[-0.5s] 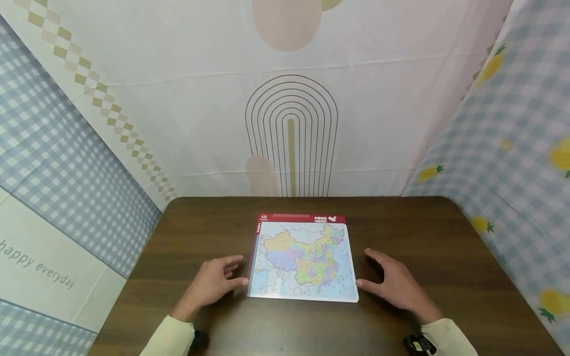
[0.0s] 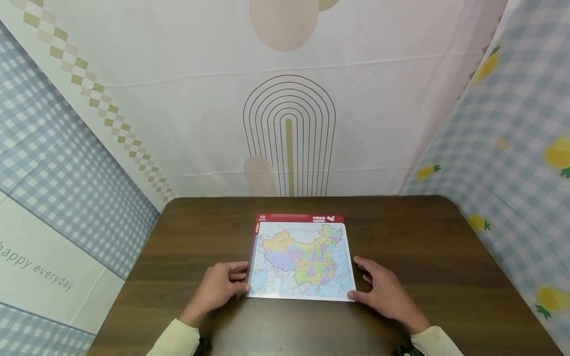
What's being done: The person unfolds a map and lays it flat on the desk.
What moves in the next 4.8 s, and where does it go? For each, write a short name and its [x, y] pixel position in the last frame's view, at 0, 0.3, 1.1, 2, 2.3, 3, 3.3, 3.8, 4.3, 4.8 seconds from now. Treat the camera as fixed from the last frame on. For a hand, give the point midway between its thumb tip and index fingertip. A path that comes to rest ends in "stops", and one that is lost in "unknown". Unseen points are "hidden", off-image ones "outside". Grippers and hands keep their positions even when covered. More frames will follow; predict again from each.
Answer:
folding map of China with red border: [301, 256] [300, 256] [301, 255] [298, 257] [295, 256] [292, 257] [290, 257] stops
left hand: [253, 275] [253, 277] [254, 279] [253, 282] [255, 290] [260, 304] [264, 312] [267, 318] [268, 313] [244, 260]
right hand: [352, 274] [349, 279] [347, 282] [347, 281] [348, 276] [348, 264] [347, 259] [344, 250] [340, 254] [302, 292]

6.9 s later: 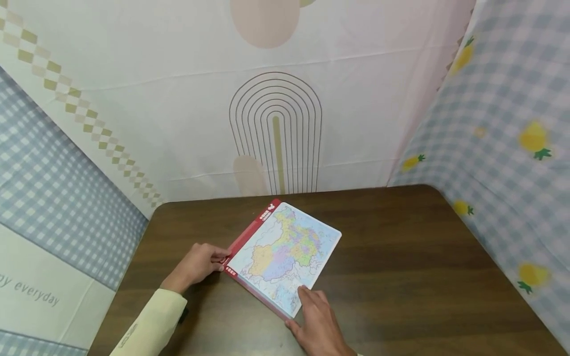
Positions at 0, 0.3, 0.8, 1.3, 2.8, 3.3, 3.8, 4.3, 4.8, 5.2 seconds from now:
left hand: [229, 261] [229, 263] [232, 270] [238, 282] [245, 290] stops
right hand: [294, 304] [297, 302] [305, 296] [317, 287] [298, 280] [275, 283] [265, 285] [268, 287] [287, 277] [306, 277]

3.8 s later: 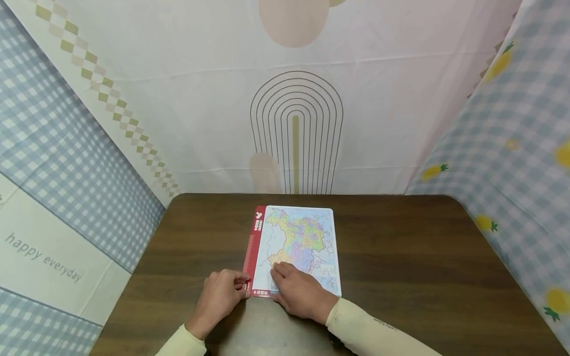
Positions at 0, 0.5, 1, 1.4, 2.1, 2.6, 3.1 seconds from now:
folding map of China with red border: [292, 250] [293, 250] [293, 248] [292, 248] [293, 245] [301, 247] [311, 248]
left hand: [253, 286] [253, 286] [253, 286] [252, 286] [244, 285] [225, 286] [204, 288]
right hand: [274, 283] [277, 285] [296, 277] [315, 279] [347, 255] [380, 258] [425, 285]

